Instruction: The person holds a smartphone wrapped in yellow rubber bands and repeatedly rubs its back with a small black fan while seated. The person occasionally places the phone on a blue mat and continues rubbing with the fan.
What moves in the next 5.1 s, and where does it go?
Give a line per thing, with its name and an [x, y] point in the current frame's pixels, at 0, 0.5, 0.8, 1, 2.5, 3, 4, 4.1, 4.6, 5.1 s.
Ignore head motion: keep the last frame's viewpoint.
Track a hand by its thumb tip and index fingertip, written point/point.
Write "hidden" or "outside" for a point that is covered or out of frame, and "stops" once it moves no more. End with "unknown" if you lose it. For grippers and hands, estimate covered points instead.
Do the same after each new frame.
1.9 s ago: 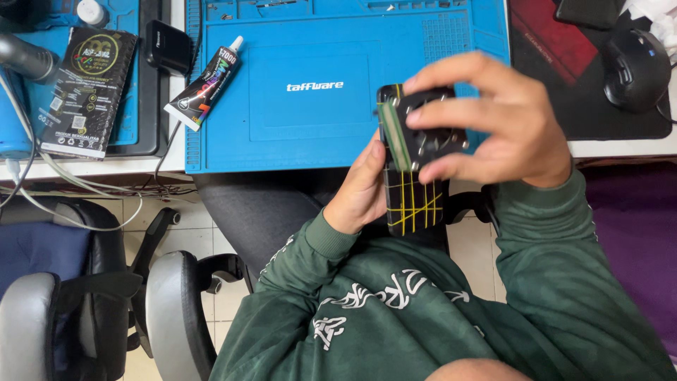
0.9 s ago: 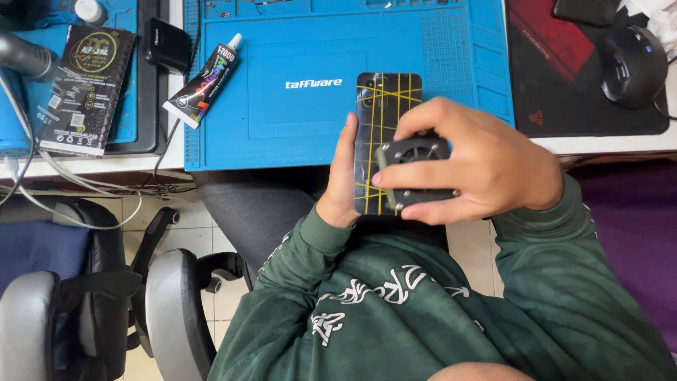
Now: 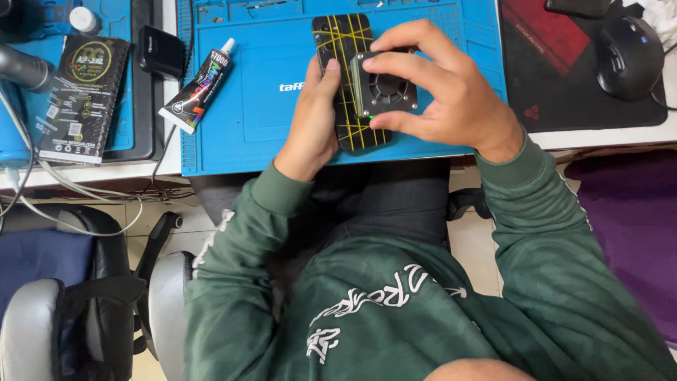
small black fan with green side: [385, 83] [377, 88] [377, 99] [362, 95] [277, 24] [404, 30] [372, 7] [405, 34] [373, 126] [298, 30]
black computer mouse: [629, 57] [629, 57] [629, 57] [629, 57] [627, 49] [630, 48] [621, 50] [619, 51] [609, 52] [613, 49]
left hand: [333, 62]/[347, 47] [333, 75]/[319, 69] [363, 140]/[367, 56] [352, 134]/[348, 65] [285, 59]/[257, 5] [399, 73]/[392, 2] [372, 54]/outside [398, 79]/[392, 8] [362, 161]/[367, 98] [303, 68]/[281, 9]
right hand: [373, 129]/[372, 68] [370, 134]/[364, 76] [364, 140]/[367, 77] [405, 124]/[425, 76] [609, 72]/[632, 38] [612, 76]/[633, 44] [601, 76]/[629, 43] stops

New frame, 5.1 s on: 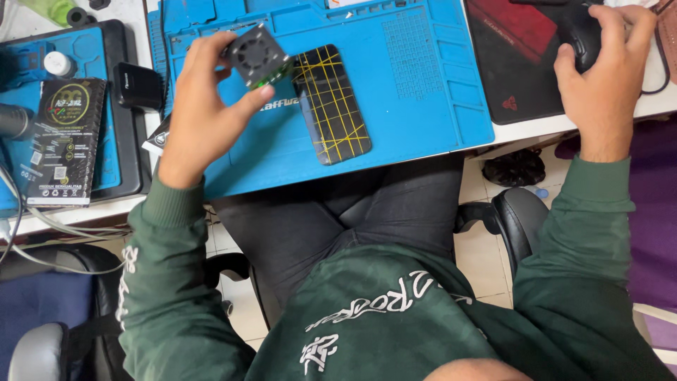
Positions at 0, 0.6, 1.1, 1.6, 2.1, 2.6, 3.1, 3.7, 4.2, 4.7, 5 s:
small black fan with green side: [258, 57] [372, 101] [271, 101] [280, 36] [358, 94] [221, 81] [331, 57] [292, 122] [274, 68] [341, 103] [257, 92]
black computer mouse: [581, 34] [591, 32] [595, 31] [593, 36] [589, 39] [580, 40] [570, 43] [573, 40] [572, 39] [577, 34] [583, 34]
left hand: [269, 93]/[238, 39] [368, 140]/[358, 73] [274, 141]/[251, 80] [290, 74]/[254, 17] [358, 132]/[337, 67] [242, 112]/[189, 74] [339, 94]/[298, 34] [299, 154]/[267, 99] [294, 98]/[246, 55] [344, 141]/[320, 81] [275, 122]/[229, 79]

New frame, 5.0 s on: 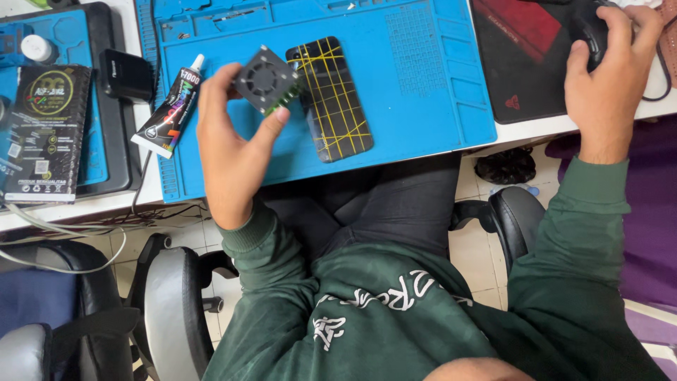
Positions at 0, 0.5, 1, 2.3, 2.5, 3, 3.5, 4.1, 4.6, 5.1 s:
smartphone wrapped in yellow rubber bands: [329, 99] [329, 99] [329, 99] [325, 99] [326, 96] [325, 95] [336, 97] [357, 99] [374, 120] [319, 98]
small black fan with green side: [267, 81] [264, 64] [257, 64] [312, 27] [317, 20] [341, 5] [411, 30] [374, 143] [420, 60] [415, 95]
left hand: [285, 113]/[239, 67] [283, 99]/[228, 49] [275, 102]/[225, 49] [330, 103]/[287, 64] [324, 102]/[284, 61] [323, 114]/[299, 60] [295, 75]/[340, 56] [320, 92]/[350, 69] [341, 103]/[373, 75] [276, 94]/[320, 59]
right hand: [583, 61]/[599, 29] [581, 64]/[597, 30] [589, 61]/[606, 30] [314, 61]/outside [323, 49]/outside [349, 28]/outside [412, 89]/outside [386, 179]/[366, 99] [406, 105]/[432, 20] [419, 134]/[415, 59]

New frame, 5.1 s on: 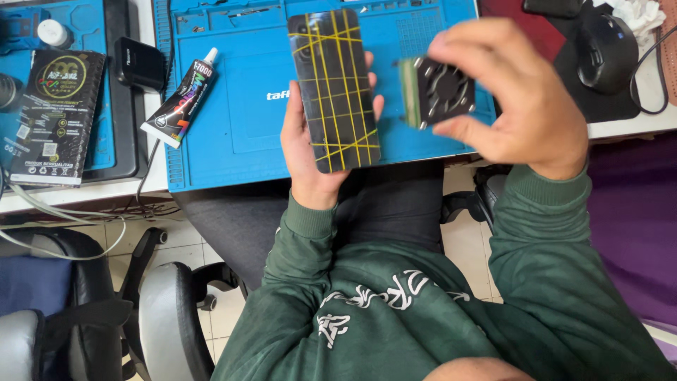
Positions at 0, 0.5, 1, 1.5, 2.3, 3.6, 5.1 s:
smartphone wrapped in yellow rubber bands: [334, 91] [383, 103] [405, 130] [373, 112] [388, 108] [360, 105] [359, 116]
small black fan with green side: [438, 91] [408, 151] [474, 46] [484, 40] [414, 156] [443, 133] [394, 110]
left hand: [292, 84]/[339, 51] [356, 103]/[358, 57] [376, 115]/[411, 82] [324, 91]/[387, 71] [353, 102]/[381, 70] [322, 93]/[371, 73] [344, 100]/[374, 88]
right hand: [438, 132]/[444, 54] [413, 182]/[406, 114] [455, 91]/[495, 1] [465, 83]/outside [421, 178]/[413, 118] [438, 162]/[446, 89] [400, 144]/[397, 84]

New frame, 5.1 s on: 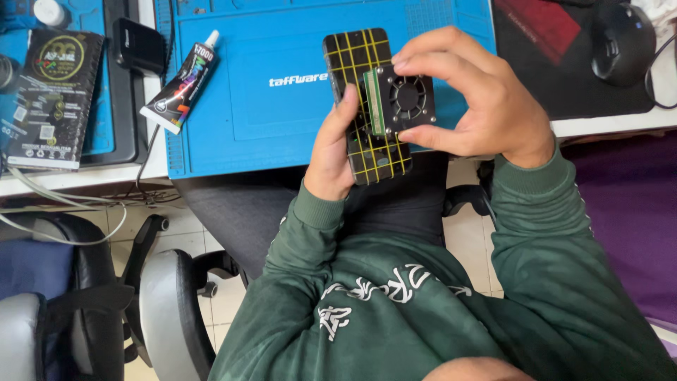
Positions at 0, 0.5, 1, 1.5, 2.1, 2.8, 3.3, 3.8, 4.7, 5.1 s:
smartphone wrapped in yellow rubber bands: [363, 106] [367, 109] [367, 107] [377, 101] [372, 123] [393, 119] [384, 126] [381, 125] [405, 143] [415, 133]
small black fan with green side: [400, 101] [393, 97] [382, 93] [389, 98] [402, 127] [390, 187] [521, 85] [421, 196] [517, 124] [547, 121]
left hand: [348, 89]/[380, 77] [353, 94]/[384, 82] [347, 92]/[385, 78] [355, 88]/[392, 78] [367, 120]/[381, 95] [352, 102]/[401, 98] [337, 100]/[410, 107] [331, 107]/[394, 104] [361, 131]/[391, 100] [364, 117]/[432, 129]
right hand: [405, 136]/[404, 73] [397, 135]/[396, 69] [581, 280]/[599, 281] [637, 327]/[638, 318] [401, 171]/[389, 98] [391, 228]/[369, 159] [505, 125]/[545, 119] [424, 233]/[398, 168] [527, 100]/[481, 118] [554, 126]/[509, 113]

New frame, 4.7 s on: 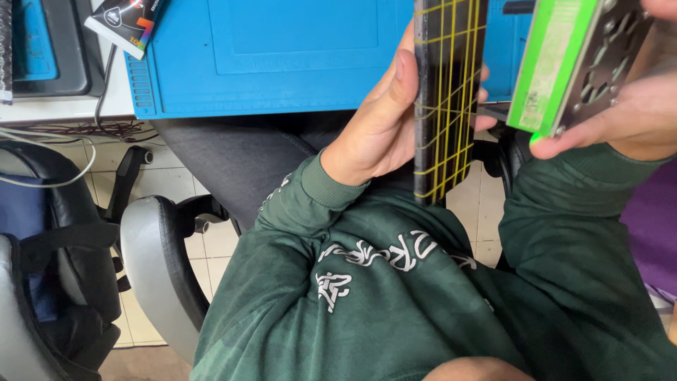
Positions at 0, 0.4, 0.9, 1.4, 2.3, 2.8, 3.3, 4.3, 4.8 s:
smartphone wrapped in yellow rubber bands: [447, 85] [465, 71] [441, 93] [432, 97] [424, 101] [421, 98] [417, 87] [405, 68] [409, 78]
small black fan with green side: [580, 64] [619, 64] [627, 84] [605, 105] [589, 111] [584, 111] [578, 117] [543, 133] [534, 136]
left hand: [393, 62]/[435, 14] [397, 39]/[488, 67] [387, 26]/[488, 57] [384, 28]/[477, 67] [381, 33]/[470, 62] [384, 28]/[470, 54] [376, 18]/[465, 52] [347, 17]/[431, 23] [344, 18]/[436, 25]
right hand: [603, 31]/[533, 50] [628, 72]/[570, 47] [607, 133]/[603, 54] [578, 176]/[553, 105] [558, 187]/[557, 64] [553, 181]/[571, 50] [542, 186]/[577, 44] [524, 200]/[527, 69] [521, 192]/[547, 106]

